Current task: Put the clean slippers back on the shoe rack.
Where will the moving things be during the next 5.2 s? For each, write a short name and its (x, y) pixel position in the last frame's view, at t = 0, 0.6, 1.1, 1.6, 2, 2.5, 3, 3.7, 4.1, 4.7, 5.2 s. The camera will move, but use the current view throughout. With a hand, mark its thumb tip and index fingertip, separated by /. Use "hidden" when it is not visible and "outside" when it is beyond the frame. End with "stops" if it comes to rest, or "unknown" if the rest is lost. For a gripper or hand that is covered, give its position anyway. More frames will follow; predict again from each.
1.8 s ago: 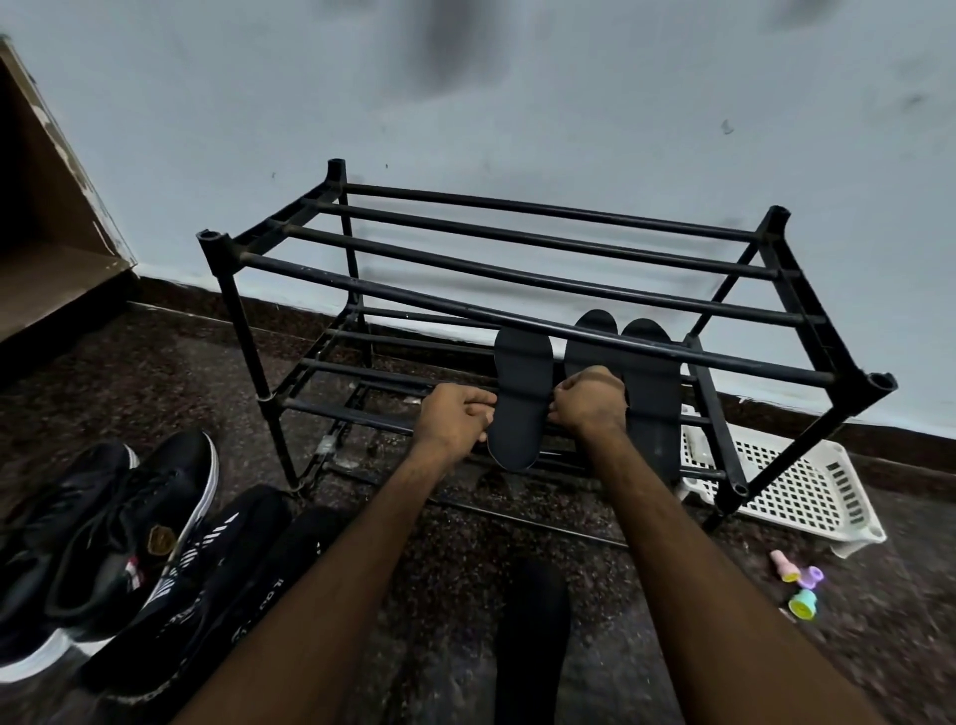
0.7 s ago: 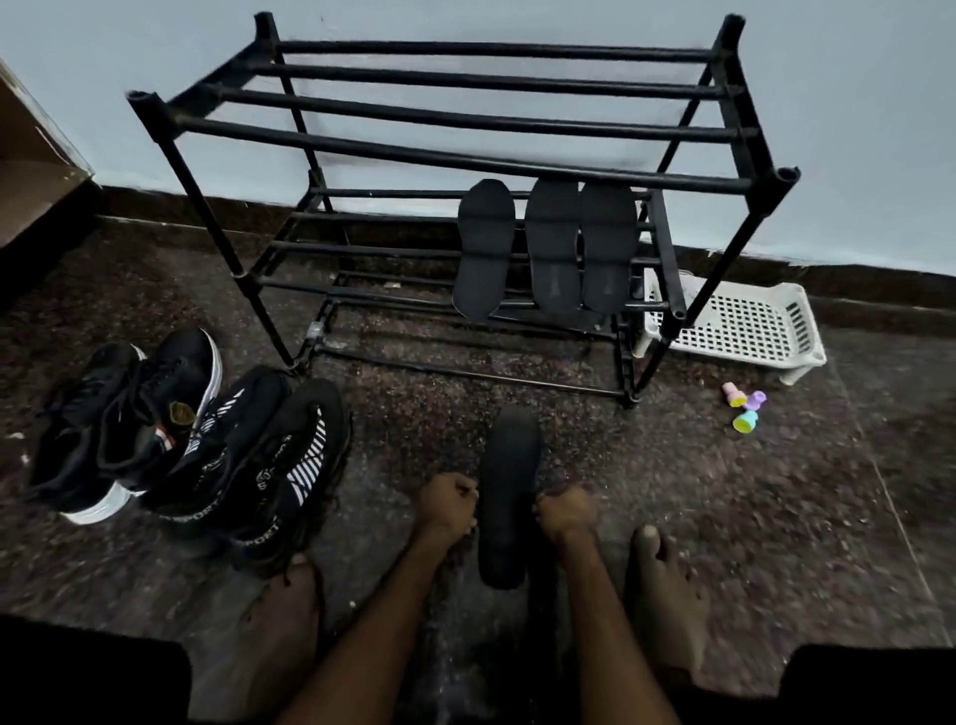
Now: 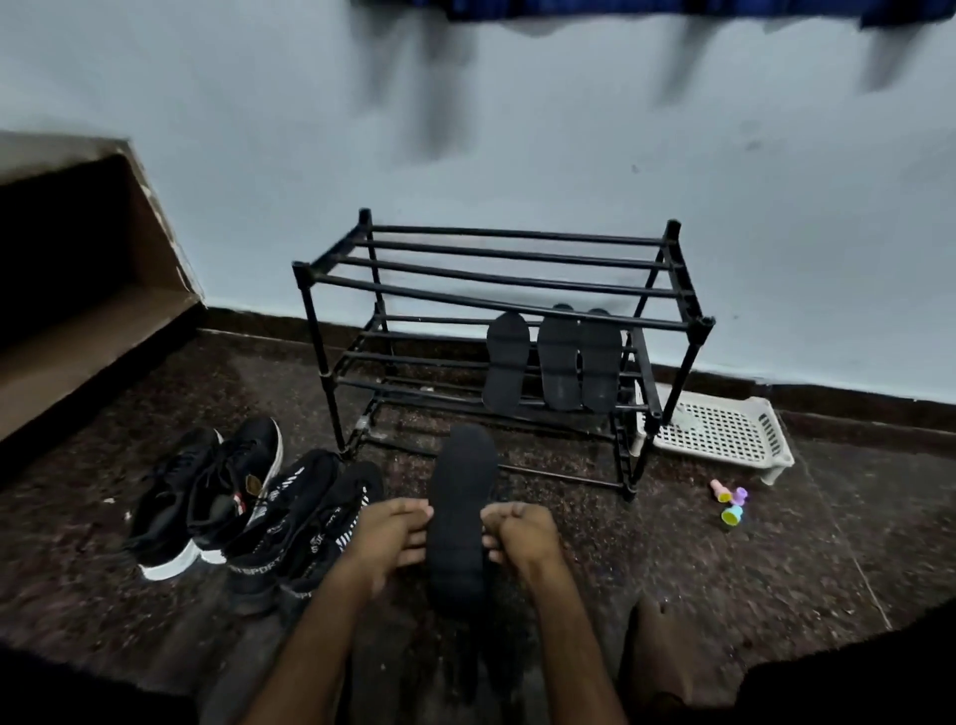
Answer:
black insole: (460, 520) (451, 370) (467, 360) stops
left hand: (432, 513)/(438, 509) (426, 369)/(432, 364) (446, 357)/(450, 354) (440, 353)/(441, 353) (417, 347)/(415, 354) (443, 393)/(440, 399) (443, 397)/(441, 400) (443, 400)/(439, 403) (484, 377)/(487, 393) (547, 402)/(555, 417) (550, 403)/(557, 418)
right hand: (489, 524)/(483, 524) (538, 362)/(532, 368) (513, 404)/(511, 424) (522, 406)/(518, 413) (523, 403)/(517, 415) (516, 402)/(512, 417) (513, 402)/(510, 416) (512, 400)/(509, 415) (543, 426)/(537, 446) (599, 408)/(588, 415) (603, 409)/(593, 418)

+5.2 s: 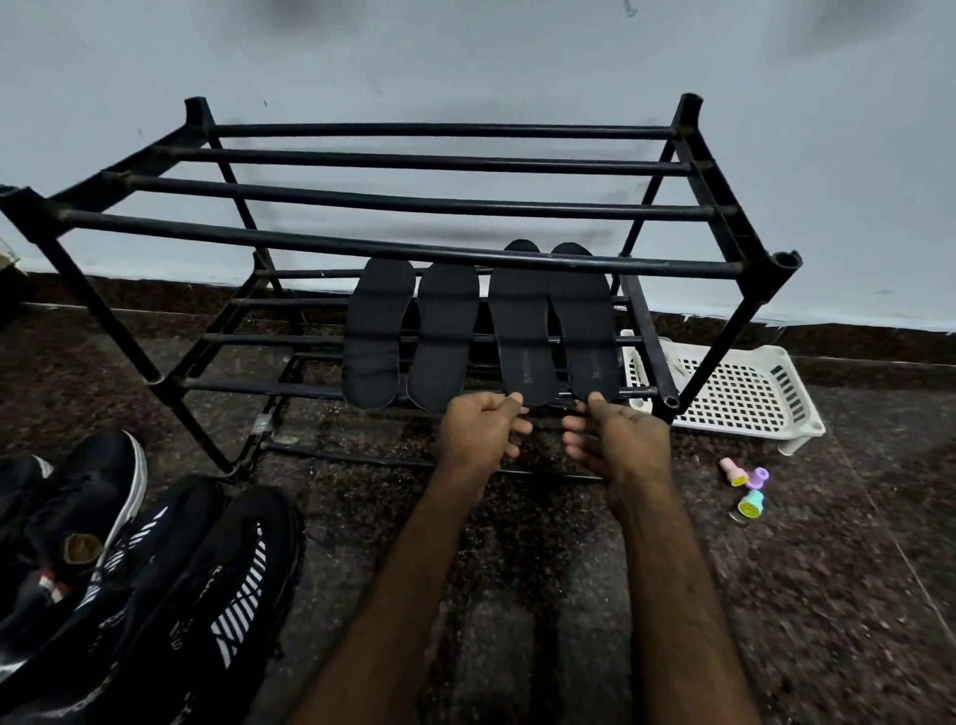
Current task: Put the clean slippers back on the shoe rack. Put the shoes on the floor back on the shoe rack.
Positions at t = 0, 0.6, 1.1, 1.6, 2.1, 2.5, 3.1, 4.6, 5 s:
black sport shoe with white stripes (left foot): (127, 586) (127, 586) (127, 586) (142, 577) (136, 576) (147, 574) (139, 575) (117, 688) (107, 680)
black sport shoe with white stripes (right foot): (232, 601) (232, 601) (232, 601) (242, 578) (258, 578) (262, 570) (262, 573) (263, 605) (229, 613)
left hand: (513, 392)/(525, 414) (442, 434)/(435, 483) outside (144, 672)/(110, 654) (139, 647)/(107, 597) (141, 641)/(113, 609) (131, 649)/(125, 631) outside outside
right hand: (592, 395)/(577, 409) (472, 449)/(451, 466) (131, 711)/(138, 722) outside/(126, 714) (158, 715)/(175, 628) outside/(180, 645) outside/(184, 645) outside outside

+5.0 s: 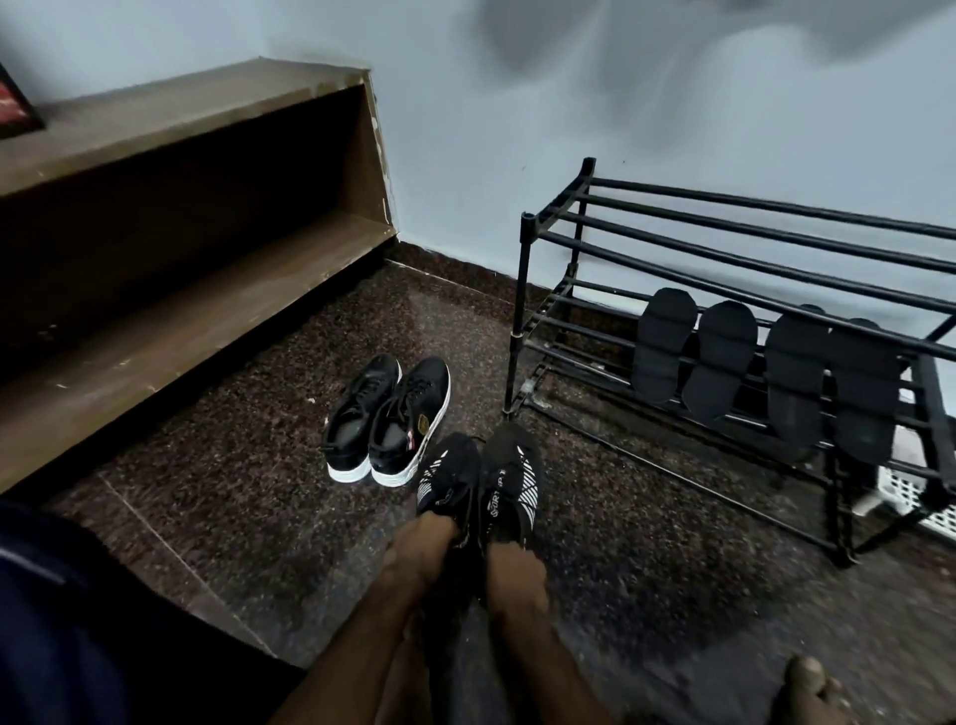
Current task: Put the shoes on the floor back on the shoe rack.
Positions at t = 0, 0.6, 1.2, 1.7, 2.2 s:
black sport shoe with white stripes (left foot): (447, 501) (416, 267) outside outside (928, 232)
black sport shoe with white stripes (right foot): (509, 498) (533, 263) outside outside outside
left hand: (451, 557)/(450, 543) (453, 451)/(455, 445) (921, 204)/outside (930, 261)/outside (923, 292)/(951, 272)
right hand: (499, 547)/(494, 546) (537, 402)/(512, 384) outside outside outside

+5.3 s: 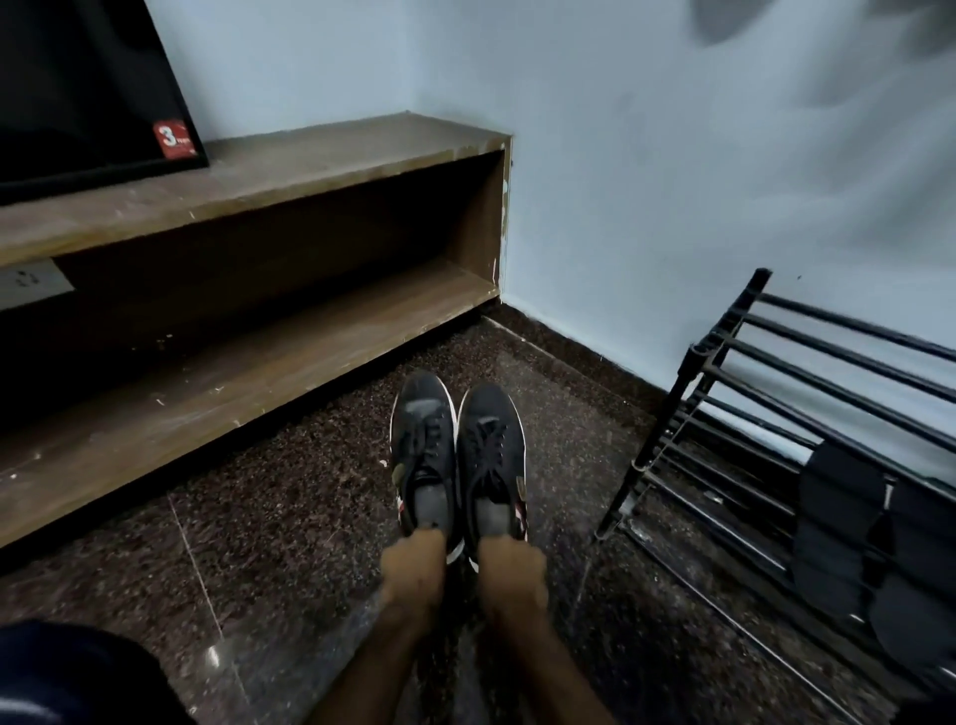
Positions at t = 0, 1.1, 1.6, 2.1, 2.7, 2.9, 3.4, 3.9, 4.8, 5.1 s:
black sneaker with white sole (left foot): (424, 463) (942, 73) (889, 266) (882, 354) (929, 351) (924, 359) (924, 359) (924, 359) (866, 369) (863, 371)
black sneaker with white sole (right foot): (493, 471) outside outside outside outside outside outside outside outside outside
left hand: (438, 548)/(436, 541) (903, 274)/(936, 229) (889, 355)/(859, 341) (887, 391)/(857, 365) outside outside outside outside (841, 287)/(913, 286) (869, 298)/(882, 288)
right hand: (494, 549)/(491, 555) outside outside outside outside outside outside outside outside outside/(945, 309)

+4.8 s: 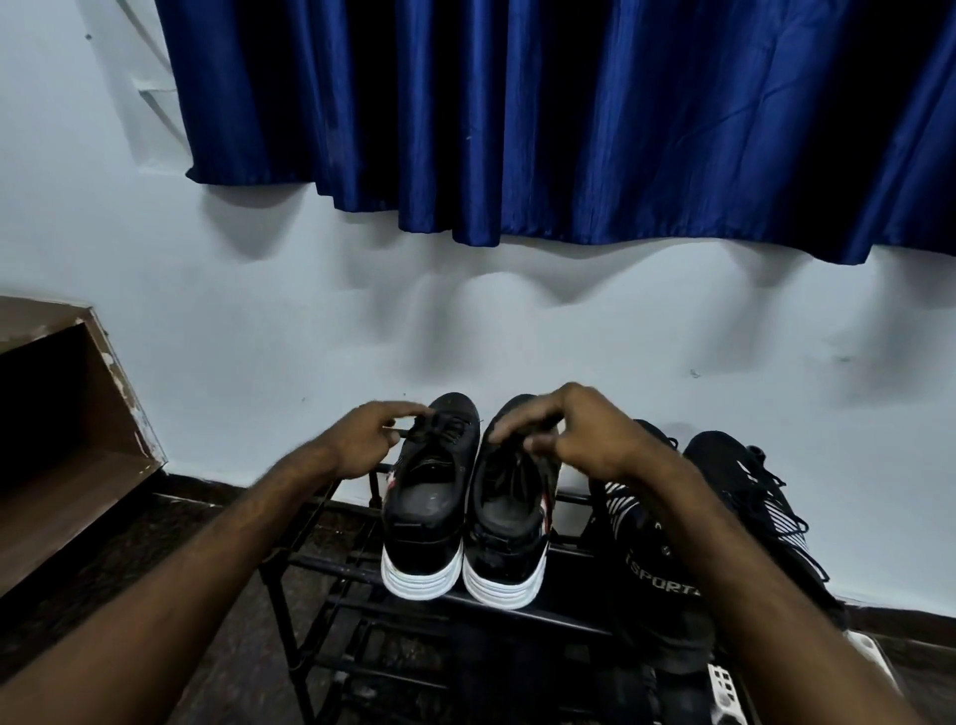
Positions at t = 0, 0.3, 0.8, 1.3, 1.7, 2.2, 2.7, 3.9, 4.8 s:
black sneaker with white sole (left foot): (429, 493) (427, 497) (428, 504) (430, 496) (427, 501) (428, 501) (422, 500) (380, 499) (384, 495)
left hand: (386, 435)/(432, 418) (409, 436)/(412, 427) (376, 435)/(391, 419) (416, 464)/(408, 441) (417, 476)/(421, 470) (417, 491)/(409, 451) (394, 484)/(425, 452) (354, 490)/(371, 467) (358, 495)/(378, 488)
right hand: (534, 445)/(493, 435) (440, 415)/(457, 430) (426, 440)/(421, 424) (473, 427)/(440, 414) (447, 460)/(442, 454) (432, 495)/(427, 478) (438, 460)/(427, 454) (406, 455)/(396, 444) (509, 499)/(513, 464)

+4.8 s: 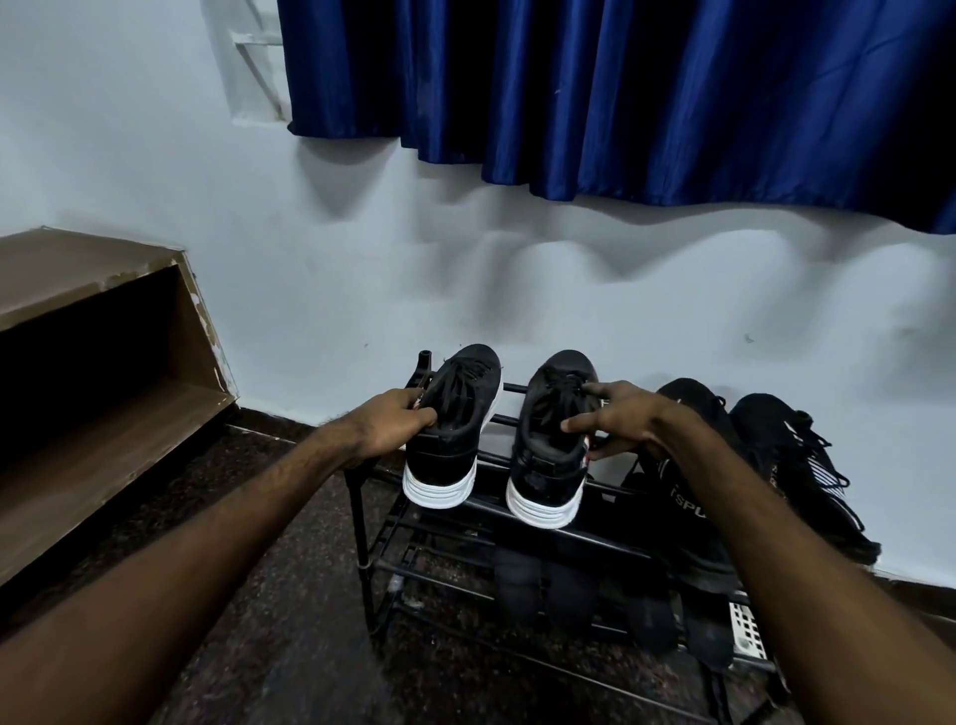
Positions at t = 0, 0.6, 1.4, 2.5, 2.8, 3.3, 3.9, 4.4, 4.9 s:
black sneaker with white sole (left foot): (453, 423) (450, 425) (438, 424) (437, 427) stops
black sneaker with white sole (right foot): (554, 437) (521, 441) stops
left hand: (434, 417)/(446, 416) (430, 416)/(444, 416) (420, 417)/(429, 426) (420, 415)/(431, 418) (454, 356)/(437, 336) (470, 463)/(434, 398) (444, 457)/(407, 381) (446, 458)/(405, 382) (481, 400)/(438, 330)
right hand: (564, 434)/(568, 406) (524, 423)/(544, 398) (512, 412)/(527, 399) (521, 421)/(527, 423) (532, 411)/(555, 415) (510, 438)/(519, 454) (507, 441)/(514, 444) (516, 451)/(517, 455) (549, 408)/(567, 424)

